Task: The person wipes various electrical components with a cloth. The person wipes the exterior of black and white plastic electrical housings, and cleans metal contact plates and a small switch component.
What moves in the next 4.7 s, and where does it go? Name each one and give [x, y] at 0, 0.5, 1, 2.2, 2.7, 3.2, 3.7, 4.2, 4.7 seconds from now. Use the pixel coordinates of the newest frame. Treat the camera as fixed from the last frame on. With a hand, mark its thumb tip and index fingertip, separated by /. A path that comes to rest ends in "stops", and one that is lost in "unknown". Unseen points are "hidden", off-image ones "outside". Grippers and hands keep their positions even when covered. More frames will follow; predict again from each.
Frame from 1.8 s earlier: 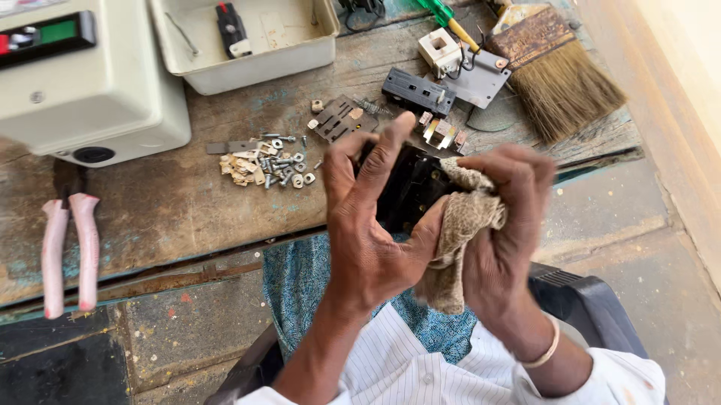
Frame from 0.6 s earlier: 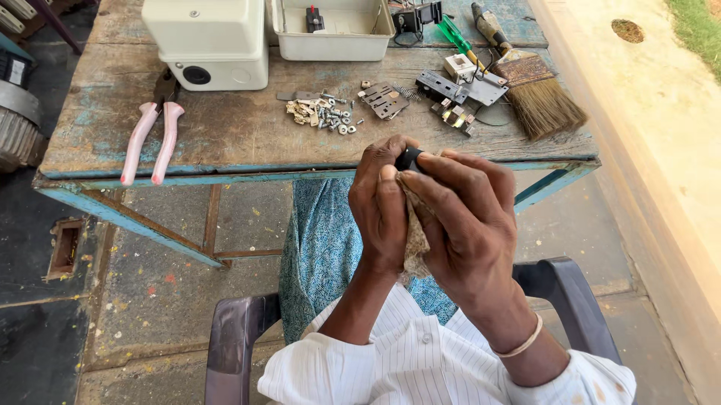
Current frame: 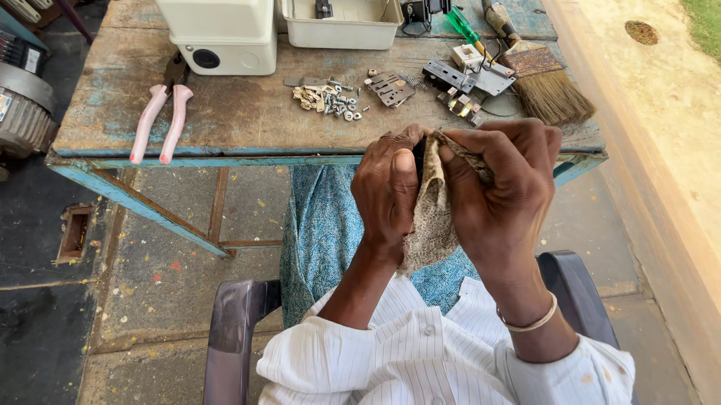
black plastic contactor housing: [419, 152] [429, 158] [424, 168] [394, 204] [404, 186] [390, 172] [436, 175] [409, 157] [405, 150]
dirty beige cloth rag: [433, 211] [414, 235] [451, 222] [421, 163] [469, 189] [482, 203] [485, 208] [450, 195] [451, 170]
left hand: [397, 148]/[424, 130] [378, 141]/[419, 126] [448, 191]/[446, 126] [355, 145]/[425, 143] [350, 144]/[422, 141] [322, 136]/[394, 130] [376, 130]/[430, 129] [348, 135]/[387, 124] [364, 132]/[380, 115]
right hand: [438, 157]/[446, 145] [431, 200]/[431, 184] [460, 168]/[462, 150] [445, 192]/[445, 164] [467, 189]/[485, 161] [483, 173]/[496, 152] [494, 142]/[499, 151] [466, 179]/[467, 173] [444, 169]/[456, 154]

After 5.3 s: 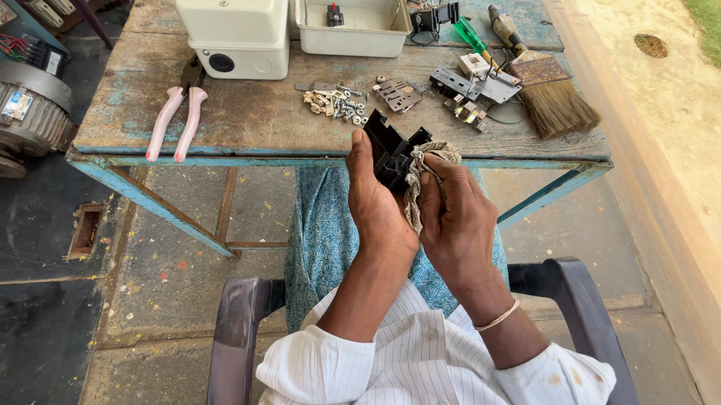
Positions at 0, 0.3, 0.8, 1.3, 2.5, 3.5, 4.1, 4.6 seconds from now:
black plastic contactor housing: [393, 153] [382, 145] [385, 153] [393, 149] [397, 157] [411, 143] [405, 162] [414, 191]
dirty beige cloth rag: [425, 174] [425, 210] [423, 193] [424, 199] [416, 174] [427, 176] [431, 205] [440, 176]
left hand: [353, 135]/[375, 124] [321, 134]/[362, 122] [329, 145]/[365, 136] [335, 142]/[368, 133] [353, 145]/[384, 137] [378, 137]/[393, 146] [344, 142]/[380, 151] [374, 149]/[396, 164]
right hand: [429, 177]/[433, 159] [433, 205]/[428, 187] [435, 165]/[438, 158] [423, 174]/[443, 167] [409, 182]/[419, 163] [419, 176]/[428, 163] [440, 197]/[442, 187] [428, 171]/[437, 161]

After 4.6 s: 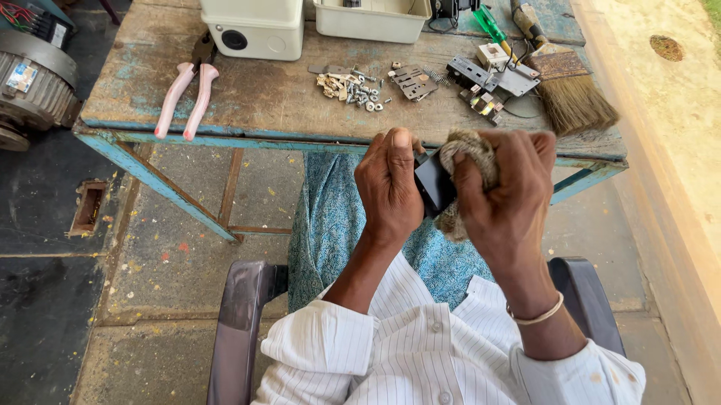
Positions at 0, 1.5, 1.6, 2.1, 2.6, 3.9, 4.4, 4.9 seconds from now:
black plastic contactor housing: [435, 185] [433, 184] [442, 171] [443, 163] [421, 179] [423, 175] [417, 163] [411, 164]
dirty beige cloth rag: [464, 171] [469, 184] [432, 207] [425, 193] [454, 186] [463, 175] [442, 175] [434, 177]
left hand: [399, 139]/[417, 156] [393, 137]/[419, 156] [387, 134]/[415, 154] [391, 133]/[412, 146] [378, 128]/[405, 155] [384, 125]/[400, 159] [382, 128]/[405, 138] [377, 131]/[402, 141]
right hand: [452, 165]/[462, 155] [460, 190]/[464, 171] [443, 209]/[448, 188] [436, 190]/[438, 167] [447, 184]/[460, 166] [466, 166]/[480, 153] [446, 166]/[452, 164] [434, 163]/[441, 163]

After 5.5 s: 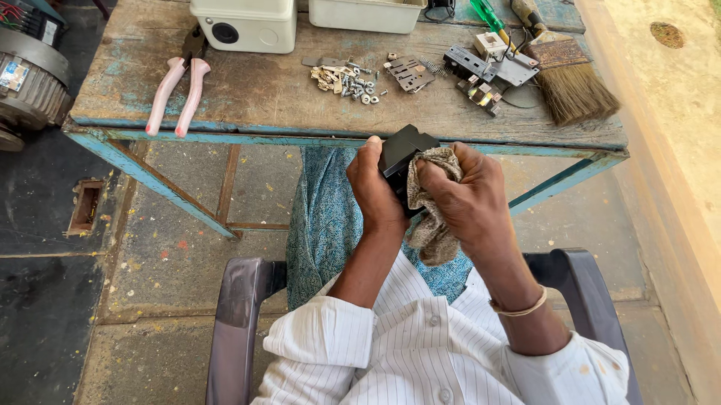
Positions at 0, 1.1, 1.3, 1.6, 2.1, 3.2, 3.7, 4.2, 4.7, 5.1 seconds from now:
black plastic contactor housing: [404, 164] [409, 160] [396, 157] [405, 166] [395, 169] [387, 186] [407, 209] [421, 136] [424, 150] [426, 154]
dirty beige cloth rag: [433, 200] [427, 205] [413, 210] [431, 216] [420, 241] [408, 254] [422, 272] [418, 203] [398, 208] [408, 213]
left hand: [372, 140]/[390, 149] [383, 139]/[399, 145] [367, 137]/[389, 143] [380, 136]/[405, 145] [357, 130]/[374, 139] [369, 141]/[402, 167] [389, 164]/[413, 178] [400, 164]/[421, 113] [389, 158]/[401, 132] [394, 131]/[417, 152]
right hand: [425, 162]/[431, 172] [435, 181]/[445, 168] [430, 197]/[426, 175] [459, 211]/[452, 187] [434, 244]/[424, 224] [412, 215]/[423, 204] [421, 215]/[411, 186] [431, 173]/[443, 162] [416, 216]/[416, 185] [425, 210]/[421, 189]

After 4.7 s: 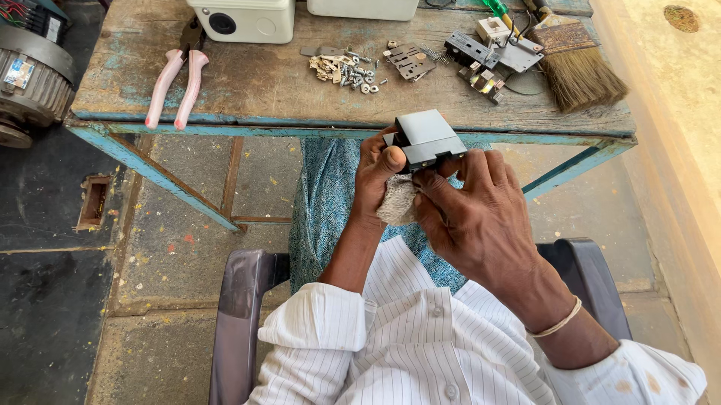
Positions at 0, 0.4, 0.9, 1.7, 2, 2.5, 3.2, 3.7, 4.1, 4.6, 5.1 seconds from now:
black plastic contactor housing: [426, 142] [428, 146] [418, 136] [425, 136] [426, 132] [427, 143] [431, 153] [433, 154] [436, 158] [435, 151] [438, 135]
dirty beige cloth rag: [399, 200] [410, 205] [432, 204] [427, 172] [420, 177] [436, 163] [434, 170] [433, 180] [439, 185] [430, 188] [430, 187]
left hand: [390, 150]/[403, 124] [395, 122]/[419, 144] [376, 112]/[406, 114] [384, 113]/[421, 127] [392, 115]/[420, 140] [390, 111]/[425, 124] [410, 107]/[429, 139] [411, 113]/[428, 146] [422, 122]/[436, 155] [416, 118]/[429, 141] [415, 119]/[429, 130]
right hand: [418, 208]/[418, 177] [426, 202]/[423, 181] [451, 178]/[453, 164] [429, 166]/[444, 143] [435, 163]/[444, 149] [448, 149]/[466, 132] [450, 150]/[466, 126] [450, 147]/[465, 139] [450, 159]/[459, 134] [445, 156]/[440, 136] [442, 146]/[444, 125]

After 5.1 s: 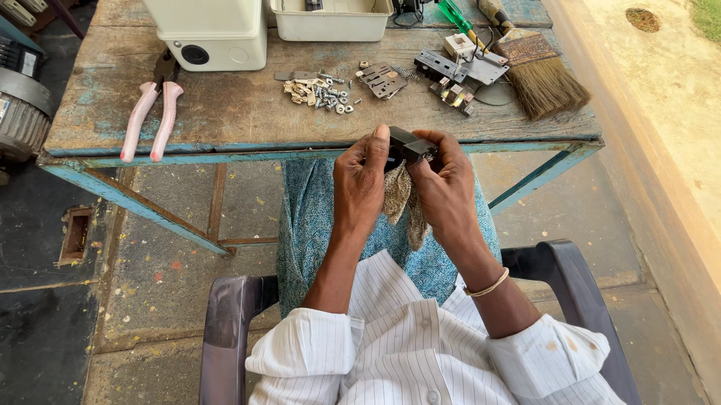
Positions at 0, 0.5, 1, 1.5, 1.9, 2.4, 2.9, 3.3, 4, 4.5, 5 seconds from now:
black plastic contactor housing: [407, 147] [401, 149] [399, 147] [390, 146] [393, 143] [370, 149] [380, 161] [374, 150] [372, 142] [336, 139] [351, 144]
dirty beige cloth rag: [403, 198] [396, 197] [399, 197] [390, 195] [402, 197] [387, 164] [400, 161] [386, 156] [370, 186] [374, 188] [363, 223]
left hand: [383, 134]/[399, 143] [374, 140]/[397, 145] [374, 144]/[394, 144] [372, 142]/[370, 117] [363, 138]/[371, 112] [335, 132]/[374, 119] [340, 136]/[374, 133] [344, 134]/[382, 131] [327, 122]/[374, 109] [292, 135]/[329, 118] [293, 124]/[348, 109]
right hand: [412, 157]/[412, 137] [410, 153]/[407, 146] [410, 154]/[404, 145] [400, 160]/[398, 154] [429, 162]/[411, 156] [410, 144]/[418, 138] [409, 141]/[420, 124] [393, 150]/[398, 121] [384, 202]/[388, 168] [386, 214]/[388, 201] [372, 236]/[378, 225]

